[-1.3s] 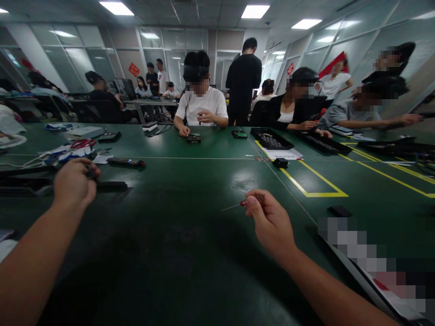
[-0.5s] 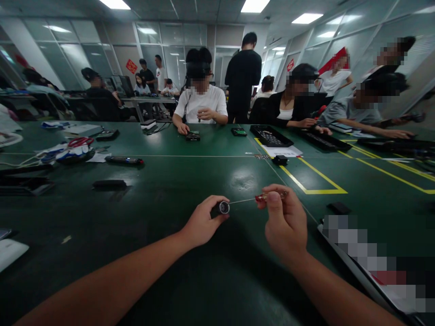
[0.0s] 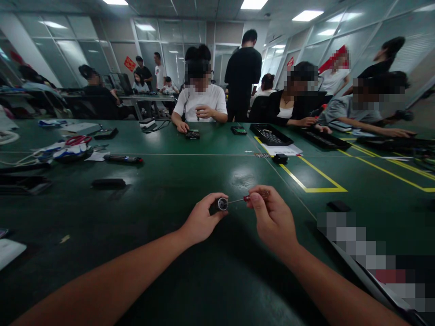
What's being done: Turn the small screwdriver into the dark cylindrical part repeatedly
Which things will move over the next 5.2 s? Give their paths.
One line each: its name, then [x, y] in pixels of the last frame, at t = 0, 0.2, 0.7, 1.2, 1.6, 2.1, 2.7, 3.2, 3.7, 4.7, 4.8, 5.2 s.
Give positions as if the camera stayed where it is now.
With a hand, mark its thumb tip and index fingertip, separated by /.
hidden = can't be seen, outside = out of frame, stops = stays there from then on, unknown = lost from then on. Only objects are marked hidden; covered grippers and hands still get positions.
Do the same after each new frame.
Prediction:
dark cylindrical part with silver rim: [219, 206] [219, 205] [218, 205] [218, 204] [217, 203] [218, 205] [217, 203] [216, 201] stops
left hand: [226, 212]/[228, 199] [226, 212]/[227, 198] [225, 211]/[227, 197] [224, 210]/[226, 197] [224, 210]/[226, 197] [225, 211]/[228, 198] [223, 209]/[227, 196] [222, 207]/[225, 193] [223, 208]/[225, 193] [218, 203]/[222, 191] stops
right hand: [251, 193]/[247, 194] [252, 193]/[247, 193] [251, 192]/[247, 192] [252, 192]/[248, 192] [252, 192]/[248, 194] [252, 197]/[244, 203] [253, 192]/[245, 195] [252, 192]/[246, 187] [254, 192]/[247, 191] [259, 181]/[253, 187] [259, 183]/[252, 188] [255, 186]/[248, 191]

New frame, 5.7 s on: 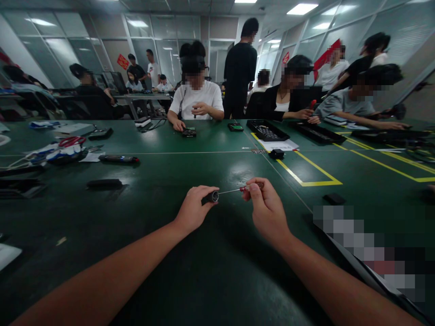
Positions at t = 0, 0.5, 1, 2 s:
small red-handled screwdriver: [243, 188] [243, 190] [244, 189] [253, 184]
dark cylindrical part with silver rim: [211, 197] [210, 197] [211, 196] [224, 213]
left hand: [215, 201]/[219, 190] [214, 201]/[218, 189] [214, 201]/[218, 189] [226, 219]/[231, 210]
right hand: [251, 183]/[245, 187] [251, 184]/[245, 188] [252, 182]/[246, 187] [264, 179]/[257, 180]

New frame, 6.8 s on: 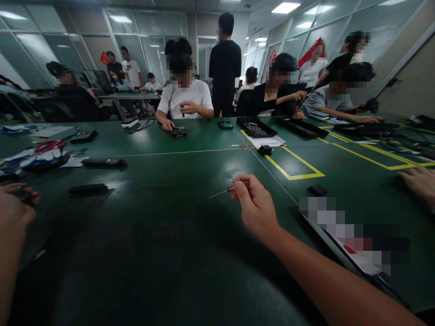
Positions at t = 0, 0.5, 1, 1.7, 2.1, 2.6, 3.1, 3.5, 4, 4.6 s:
small red-handled screwdriver: [230, 189] [230, 189] [233, 186] [240, 187] [232, 189] [227, 191] stops
dark cylindrical part with silver rim: hidden hidden [86, 171] [208, 201] [209, 200] [207, 197] [204, 195] [205, 196] stops
right hand: [236, 182]/[232, 186] [237, 182]/[232, 185] [239, 180]/[234, 181] [244, 181]/[241, 180] [236, 185]/[234, 183] [228, 193]/[225, 190] [233, 189]/[228, 187] [231, 191]/[227, 187] [233, 189]/[228, 185] [231, 191]/[227, 189]

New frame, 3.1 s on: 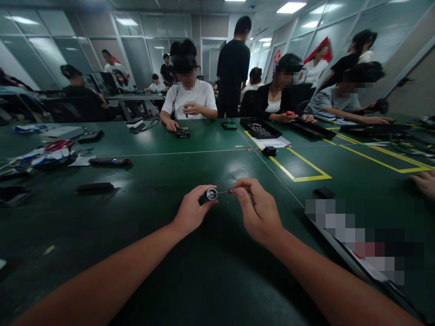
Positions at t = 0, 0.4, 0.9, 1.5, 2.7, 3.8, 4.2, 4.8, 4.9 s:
right hand: [238, 189]/[233, 188] [237, 191]/[232, 188] [238, 190]/[233, 186] [236, 191]/[232, 190] [243, 183]/[237, 190] [246, 181]/[240, 182] [241, 185]/[237, 184] [242, 184]/[236, 184] [248, 177]/[242, 182]

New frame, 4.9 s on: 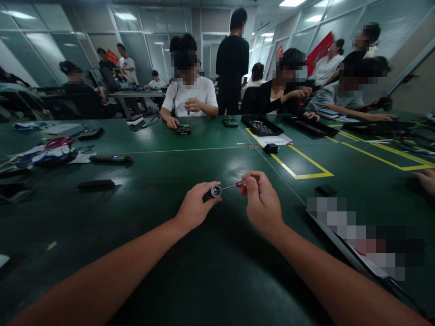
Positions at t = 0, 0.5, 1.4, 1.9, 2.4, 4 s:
left hand: [220, 198]/[222, 185] [216, 196]/[219, 183] [217, 198]/[220, 185] [218, 199]/[221, 185] [216, 198]/[218, 184] [217, 204]/[217, 203]
right hand: [250, 174]/[243, 179] [253, 170]/[246, 176] [243, 178]/[240, 183] [239, 182]/[237, 185] [243, 179]/[240, 182] [242, 177]/[240, 181]

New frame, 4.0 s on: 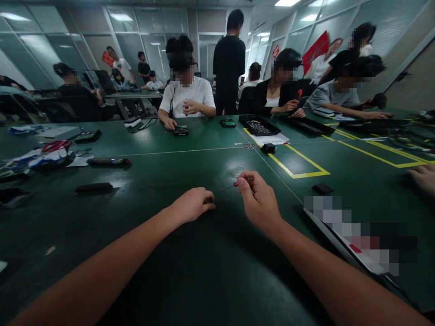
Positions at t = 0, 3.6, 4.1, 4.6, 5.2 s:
small red-handled screwdriver: [236, 184] [228, 193] [229, 193] [237, 182] [245, 181]
dark cylindrical part with silver rim: [209, 200] hidden hidden [100, 174] [211, 183]
right hand: [239, 178]/[237, 182] [230, 187]/[228, 190] [229, 186]/[227, 189] [236, 180]/[233, 180] [240, 178]/[239, 182]

